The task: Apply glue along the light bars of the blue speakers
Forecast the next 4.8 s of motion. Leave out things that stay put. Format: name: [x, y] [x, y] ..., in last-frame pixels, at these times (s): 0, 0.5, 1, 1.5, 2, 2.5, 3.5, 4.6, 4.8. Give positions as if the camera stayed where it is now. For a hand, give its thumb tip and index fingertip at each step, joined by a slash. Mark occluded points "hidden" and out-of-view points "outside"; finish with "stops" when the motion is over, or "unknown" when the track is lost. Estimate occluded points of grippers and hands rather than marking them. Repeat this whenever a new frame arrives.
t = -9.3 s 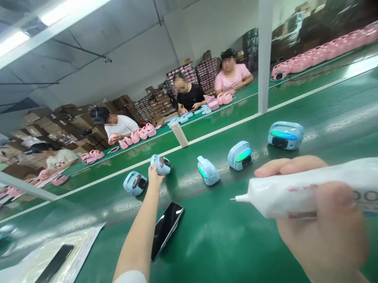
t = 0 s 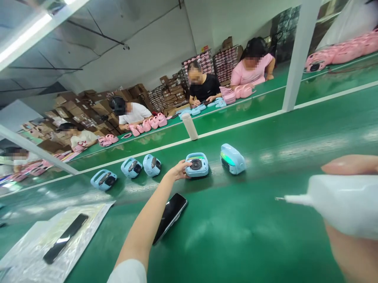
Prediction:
blue speaker with light bar: [197, 165] [219, 214] [223, 216] stops
blue speaker with light bar: [233, 159] [233, 159] [233, 159] [233, 159] [205, 191] [204, 196] stops
left hand: [190, 162]/[192, 162] [221, 234]/[203, 205] [198, 200]/[197, 185] [218, 146]/[216, 142] [199, 179]/[195, 182] [191, 209]/[191, 199] outside outside outside

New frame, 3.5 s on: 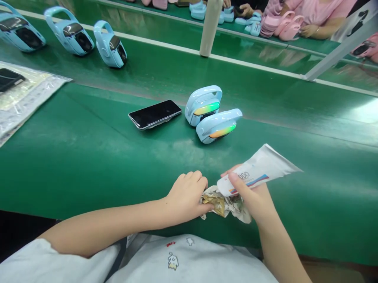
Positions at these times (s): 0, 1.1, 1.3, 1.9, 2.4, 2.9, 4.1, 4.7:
white glue tube: [257, 171] [269, 177] [327, 178] [377, 109] hidden hidden hidden hidden
stained white rag: [226, 204] [228, 205] [223, 198] [223, 200] [243, 185] stops
blue speaker with light bar: [203, 105] [203, 105] [203, 105] [203, 105] [203, 105] [203, 105] [262, 82] [278, 77]
left hand: [212, 207]/[204, 193] [213, 197]/[210, 201] [211, 198]/[206, 199] [212, 213]/[216, 184] [196, 83]/[196, 79] [193, 99]/[194, 86] [224, 28]/[262, 33] [239, 16]/[279, 21]
right hand: [229, 173]/[227, 177] [240, 177]/[236, 178] [321, 167]/[305, 173] outside/[364, 98] unknown

